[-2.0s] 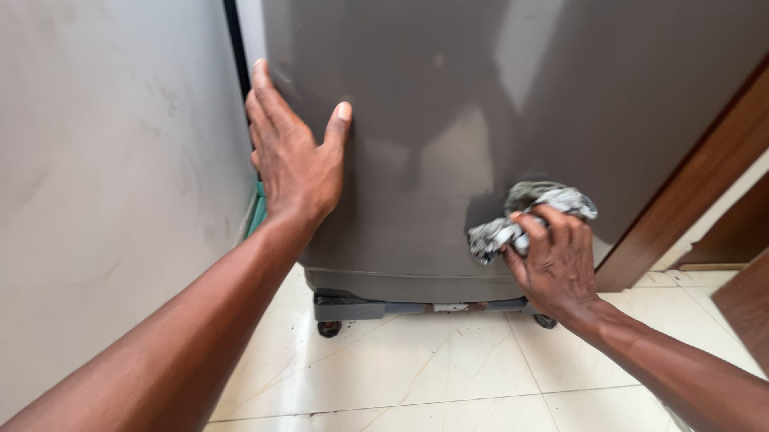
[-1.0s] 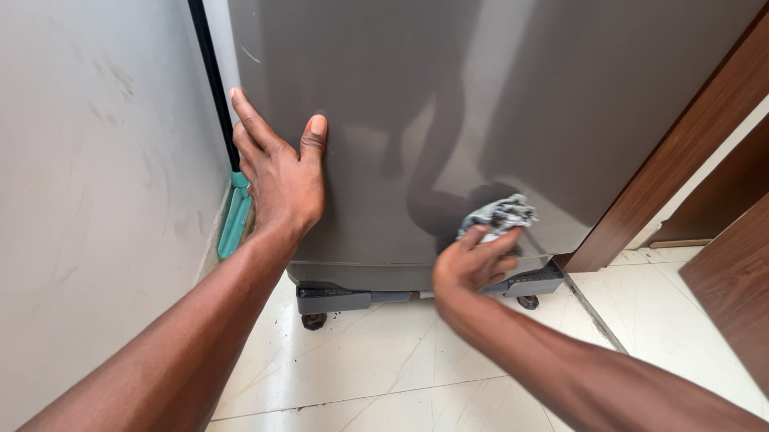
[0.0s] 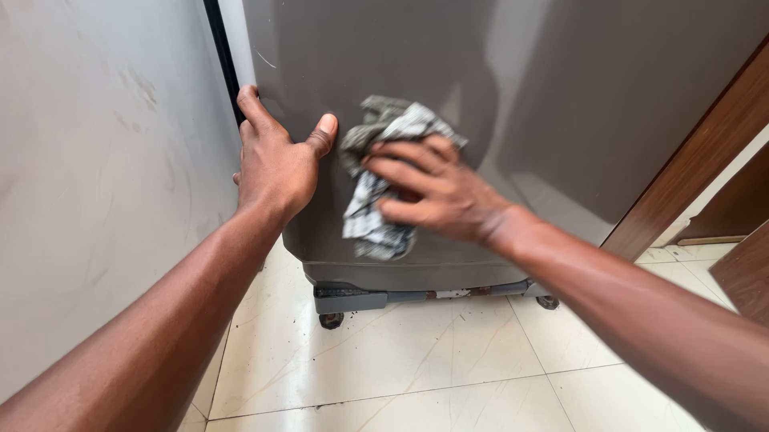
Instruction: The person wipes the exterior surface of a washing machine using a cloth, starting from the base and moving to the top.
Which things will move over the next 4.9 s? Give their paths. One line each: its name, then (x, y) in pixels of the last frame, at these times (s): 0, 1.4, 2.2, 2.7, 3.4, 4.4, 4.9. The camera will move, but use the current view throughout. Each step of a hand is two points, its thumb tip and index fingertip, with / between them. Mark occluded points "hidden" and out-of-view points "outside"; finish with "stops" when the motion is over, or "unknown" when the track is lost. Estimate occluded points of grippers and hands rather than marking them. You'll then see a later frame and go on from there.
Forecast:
grey and white cloth: (390, 168) (457, 144) (306, 146) (526, 12) (696, 52) outside outside
left hand: (333, 120)/(251, 84) (278, 43)/(234, 55) (204, 26)/(255, 70) (294, 30)/(213, 2) (308, 31)/outside outside outside
right hand: (392, 206)/(390, 208) (388, 187)/(441, 144) (304, 211)/(278, 188) (450, 72)/(472, 23) (646, 25)/outside (401, 50)/outside outside

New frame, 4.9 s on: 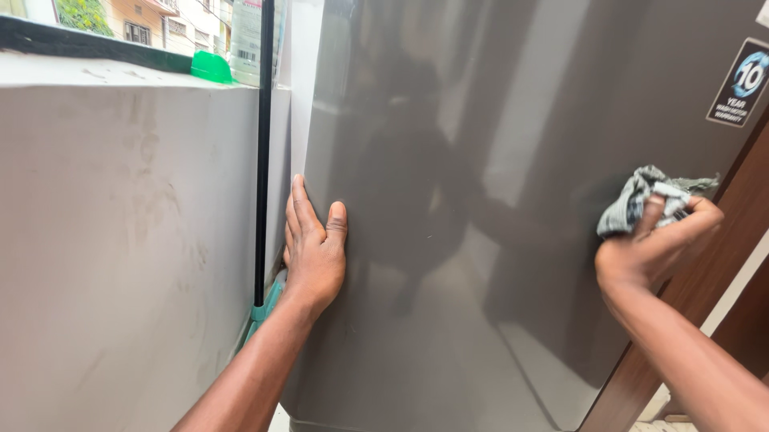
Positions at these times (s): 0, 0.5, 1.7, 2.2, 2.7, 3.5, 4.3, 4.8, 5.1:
grey and white cloth: (650, 200) (383, 151) (584, 148) (419, 126) (533, 69) (712, 146) (719, 16) outside outside
left hand: (339, 204)/(297, 179) (340, 218)/(295, 178) (357, 176)/(316, 92) (357, 171)/(323, 91) (360, 104)/(354, 48) (356, 111)/(343, 53) (374, 33)/outside outside outside
right hand: (655, 205)/(672, 206) (349, 220)/(355, 171) (557, 165)/(617, 120) (422, 179)/(417, 127) (534, 119)/(571, 40) (706, 153)/(733, 127) (676, 51)/outside outside outside

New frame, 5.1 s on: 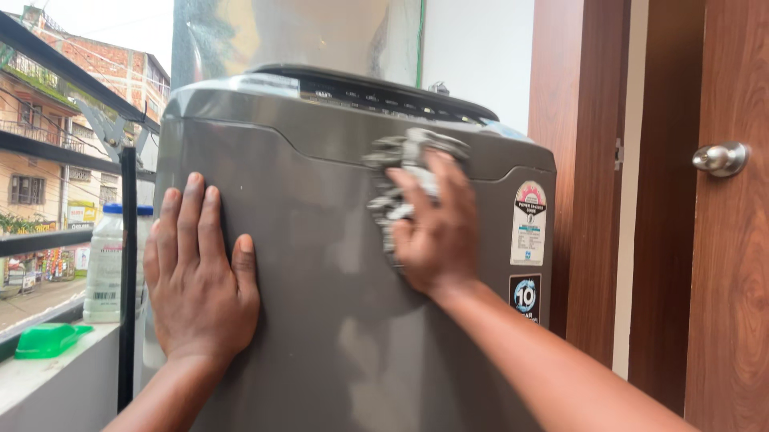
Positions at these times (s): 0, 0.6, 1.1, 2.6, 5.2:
grey and white cloth: (408, 178) (522, 169) (278, 89) (534, 159) (412, 172)
left hand: (245, 238)/(209, 189) (251, 237)/(212, 189) (254, 237)/(216, 189) (249, 112)/(215, 79) (251, 160)/(220, 157)
right hand: (407, 218)/(398, 172) (500, 178)/(512, 152) (263, 132)/(247, 87) (534, 152)/(540, 141) (406, 180)/(426, 154)

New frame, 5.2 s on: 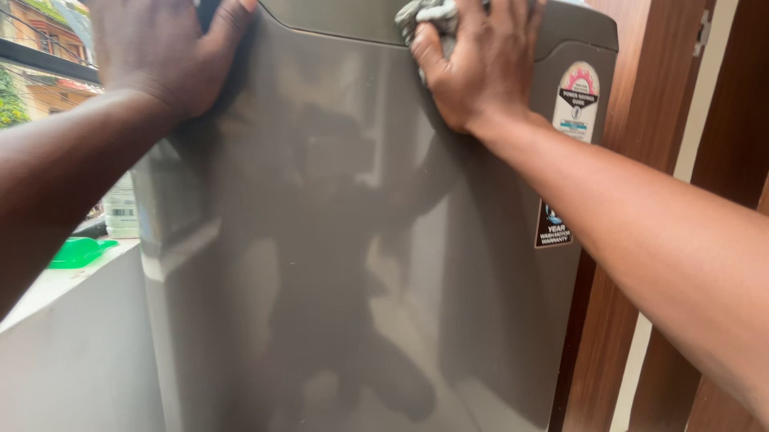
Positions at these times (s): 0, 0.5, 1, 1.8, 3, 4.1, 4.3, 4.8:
grey and white cloth: (433, 22) (569, 49) (573, 212) (415, 31) (346, 98) (395, 157) (246, 202) (393, 233)
right hand: (424, 33)/outside (527, 40)/(592, 10) (551, 204)/(593, 195) (346, 88)/(380, 18) (351, 180)/(321, 127) (338, 214)/(352, 161) (230, 300)/(203, 248) (351, 296)/(359, 242)

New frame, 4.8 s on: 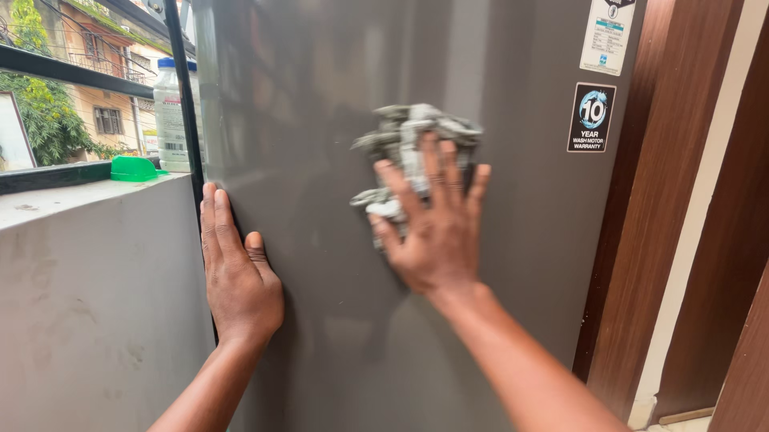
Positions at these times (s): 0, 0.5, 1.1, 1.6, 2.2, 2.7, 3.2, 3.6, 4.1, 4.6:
grey and white cloth: (415, 156) (553, 179) (553, 169) (401, 154) (257, 233) (307, 255) (487, 247) (572, 294) (534, 249) (330, 261)
left hand: (252, 233)/(216, 190) (253, 235)/(218, 193) (259, 245)/(220, 190) (260, 252)/(221, 195) (204, 227)/(198, 210) (233, 240)/(215, 217) (270, 258)/(209, 237) (271, 262)/(214, 238) (247, 276)/(222, 247) (209, 287)/(227, 261)
right hand: (374, 217)/(382, 163) (510, 198)/(543, 163) (510, 178)/(546, 150) (350, 199)/(360, 156) (256, 316)/(238, 289) (303, 321)/(286, 290) (444, 292)/(461, 245) (543, 296)/(583, 275) (492, 257)/(528, 232) (303, 333)/(284, 290)

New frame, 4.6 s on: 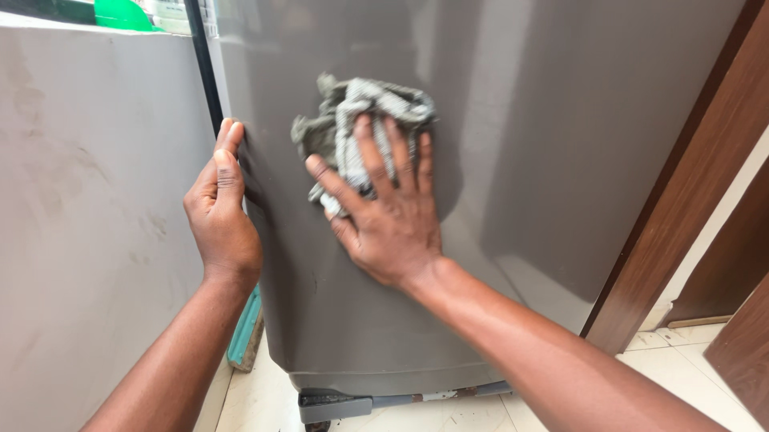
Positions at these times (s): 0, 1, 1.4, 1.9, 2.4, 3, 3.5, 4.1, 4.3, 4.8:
grey and white cloth: (363, 134) (415, 216) (555, 222) (601, 270) (476, 185) (288, 293) (441, 258) (586, 286) (584, 314) (475, 275)
left hand: (221, 149)/(241, 127) (334, 271)/(259, 208) (334, 266)/(260, 212) (315, 267)/(262, 222) (290, 254)/(275, 213) (276, 279)/(243, 244) (326, 282)/(273, 240) (317, 307)/(256, 270) (315, 311)/(255, 271) (308, 306)/(269, 266)
right hand: (330, 217)/(309, 162) (407, 274)/(387, 247) (511, 256)/(529, 221) (600, 260)/(625, 251) (420, 227)/(436, 189) (299, 349)/(294, 349) (420, 317)/(414, 283) (549, 299)/(587, 271) (575, 301)/(612, 297) (429, 313)/(446, 272)

